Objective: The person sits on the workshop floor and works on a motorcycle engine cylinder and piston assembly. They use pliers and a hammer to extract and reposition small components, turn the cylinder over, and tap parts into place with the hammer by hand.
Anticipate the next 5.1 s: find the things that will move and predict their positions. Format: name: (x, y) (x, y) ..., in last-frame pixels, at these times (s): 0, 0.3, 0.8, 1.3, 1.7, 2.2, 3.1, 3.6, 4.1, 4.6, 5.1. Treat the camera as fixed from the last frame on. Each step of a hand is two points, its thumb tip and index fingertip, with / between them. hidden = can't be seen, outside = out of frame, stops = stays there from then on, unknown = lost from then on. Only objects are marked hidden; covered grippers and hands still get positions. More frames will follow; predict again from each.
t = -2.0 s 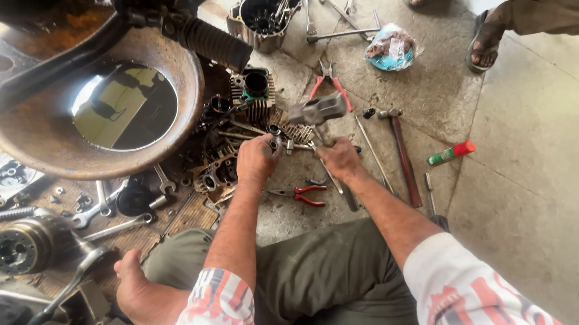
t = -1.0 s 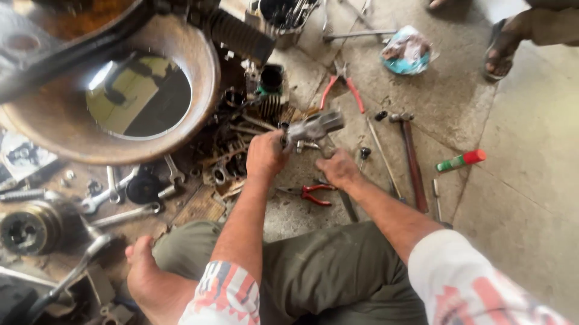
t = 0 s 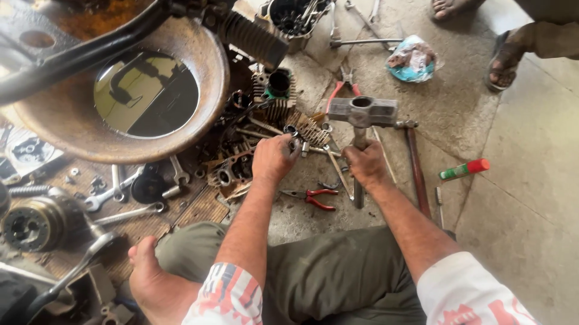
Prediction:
short-handled steel sledgehammer: (361, 128) (333, 139) (327, 147) (357, 128) (340, 135) (331, 143) (347, 130) (331, 140) (350, 139) (363, 130) (365, 128)
right hand: (345, 151)/(346, 158) (333, 162)/(338, 169) (330, 165)/(333, 172) (341, 149)/(343, 158) (335, 158)/(337, 165) (327, 162)/(329, 173) (335, 153)/(338, 164) (329, 166)/(336, 172) (334, 158)/(337, 165) (343, 151)/(343, 159) (344, 148)/(346, 158)

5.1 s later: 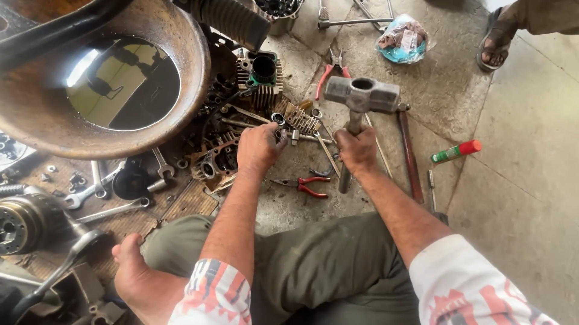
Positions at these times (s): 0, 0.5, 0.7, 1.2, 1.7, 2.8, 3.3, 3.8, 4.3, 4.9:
short-handled steel sledgehammer: (357, 113) (366, 110) (325, 119) (327, 120) (325, 121) (342, 109) (352, 107) (355, 109) (350, 110) (338, 106)
tubular steel socket: (279, 135) (278, 135) (274, 135) (275, 137) (274, 138) (274, 135) (275, 134) (274, 134) (273, 132) (244, 110)
left hand: (286, 140)/(275, 134) (287, 139)/(276, 130) (284, 138)/(274, 133) (285, 138)/(274, 134) (281, 136)/(276, 130) (282, 139)/(273, 134) (282, 138)/(274, 130) (282, 138)/(271, 132) (282, 138)/(270, 131) (268, 110)/(258, 115)
right hand: (336, 135)/(338, 145) (342, 128)/(341, 138) (319, 142)/(322, 152) (320, 144)/(323, 152) (317, 147)/(323, 156) (328, 131)/(332, 142) (337, 128)/(339, 140) (336, 127)/(337, 136) (331, 131)/(334, 141) (328, 132)/(330, 142)

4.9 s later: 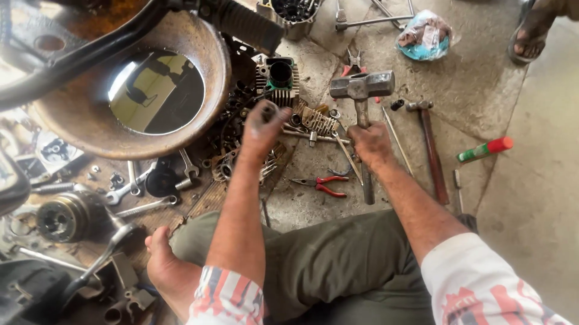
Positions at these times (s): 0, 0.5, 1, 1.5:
left hand: (291, 113)/(281, 118) (282, 131)/(276, 123) (280, 123)/(279, 114) (267, 190)/(243, 155)

